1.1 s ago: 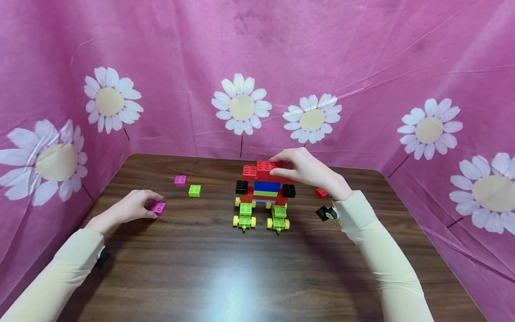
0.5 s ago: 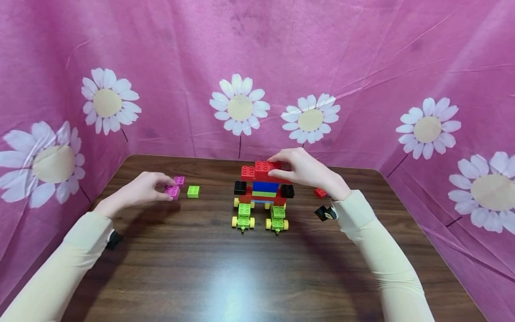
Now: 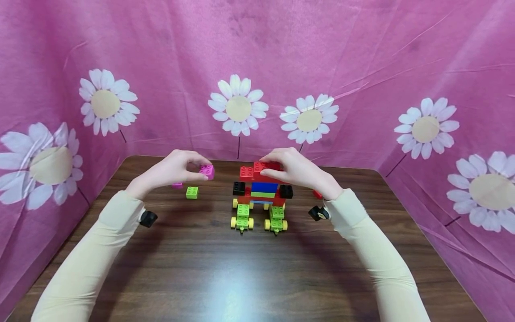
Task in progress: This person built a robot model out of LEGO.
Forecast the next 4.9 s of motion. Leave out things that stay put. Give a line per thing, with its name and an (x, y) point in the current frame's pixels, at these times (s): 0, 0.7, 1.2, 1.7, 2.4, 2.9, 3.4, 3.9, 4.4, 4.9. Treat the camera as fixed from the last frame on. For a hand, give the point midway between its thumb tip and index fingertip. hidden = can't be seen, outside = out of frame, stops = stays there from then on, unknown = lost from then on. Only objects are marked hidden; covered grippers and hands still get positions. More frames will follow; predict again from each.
pink square brick: (208, 171) (237, 165) (239, 167) stops
left hand: (212, 174) (242, 167) (245, 170) (246, 170) (249, 169) (249, 170) (247, 170) (218, 155) (184, 169) (179, 182)

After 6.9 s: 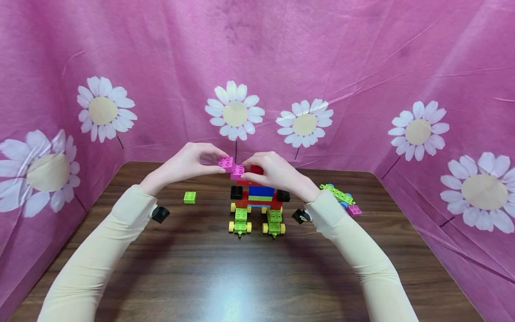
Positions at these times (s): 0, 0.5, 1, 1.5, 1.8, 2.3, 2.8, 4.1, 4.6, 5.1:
left hand: (230, 165) (234, 167) (235, 168) (236, 168) (236, 166) (237, 167) (237, 168) (252, 172) (258, 174) (258, 175)
right hand: (246, 174) (246, 174) (246, 174) (246, 175) (246, 175) (246, 175) (246, 175) (291, 162) (342, 178) (365, 196)

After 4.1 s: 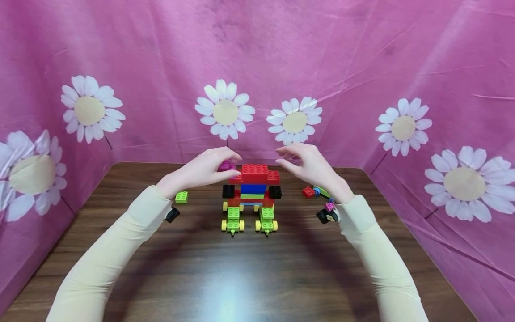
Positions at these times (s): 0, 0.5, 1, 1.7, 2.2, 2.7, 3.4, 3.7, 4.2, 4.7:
pink square brick: (344, 205) (344, 205) (344, 205) (344, 205) (350, 194) (324, 176) (288, 170) (282, 171) stops
left hand: (243, 170) (249, 172) (249, 172) (249, 172) (250, 172) (250, 172) (264, 171) (269, 173) stops
right hand: (282, 159) (332, 174) (354, 191) (353, 206) (358, 195) (331, 177) (293, 170) (288, 171) (286, 172) (283, 173)

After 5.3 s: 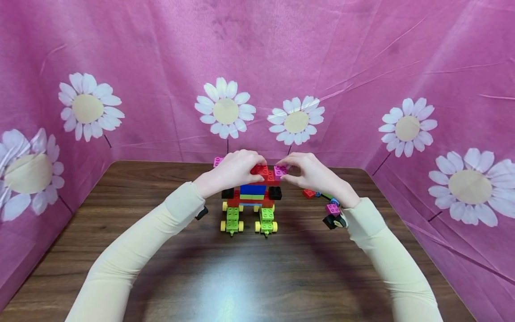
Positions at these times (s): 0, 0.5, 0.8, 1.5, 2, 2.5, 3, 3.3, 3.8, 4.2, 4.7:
pink square brick: (333, 209) (333, 209) (333, 209) (333, 209) (331, 209) (330, 213) (320, 194) (311, 183) (300, 169) (292, 166) (289, 167)
left hand: (270, 174) (270, 174) (270, 174) (270, 175) (269, 174) (270, 175) (270, 175) (270, 175) (280, 175) stops
right hand: (285, 174) (284, 174) (284, 174) (328, 187) (340, 208) (337, 215) (327, 197) (317, 185) (306, 171) (298, 169) (294, 169)

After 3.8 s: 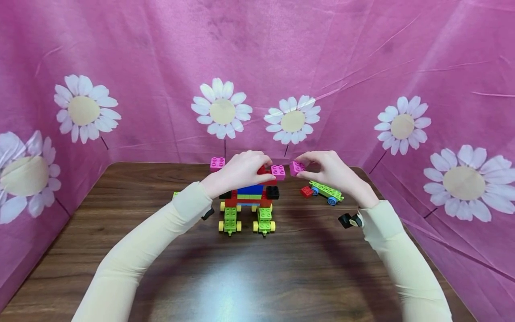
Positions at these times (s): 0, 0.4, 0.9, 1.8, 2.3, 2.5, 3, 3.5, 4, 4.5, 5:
pink square brick: (296, 167) (288, 164) (285, 165) stops
right hand: (303, 170) (295, 168) (291, 167) stops

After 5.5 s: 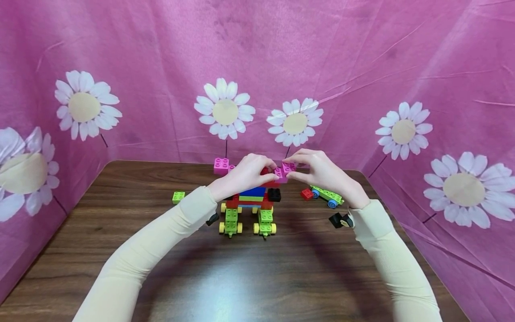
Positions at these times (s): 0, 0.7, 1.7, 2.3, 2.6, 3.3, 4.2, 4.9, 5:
red square brick: (307, 193) (307, 193) (307, 193) (307, 193) (307, 195) (304, 200) (307, 174) (281, 151) (275, 154)
left hand: (283, 175) (283, 175) (258, 168) (251, 173) stops
right hand: (291, 171) (291, 170) (313, 170) (316, 188) (313, 193) (310, 200) (313, 174) (287, 150) (279, 154)

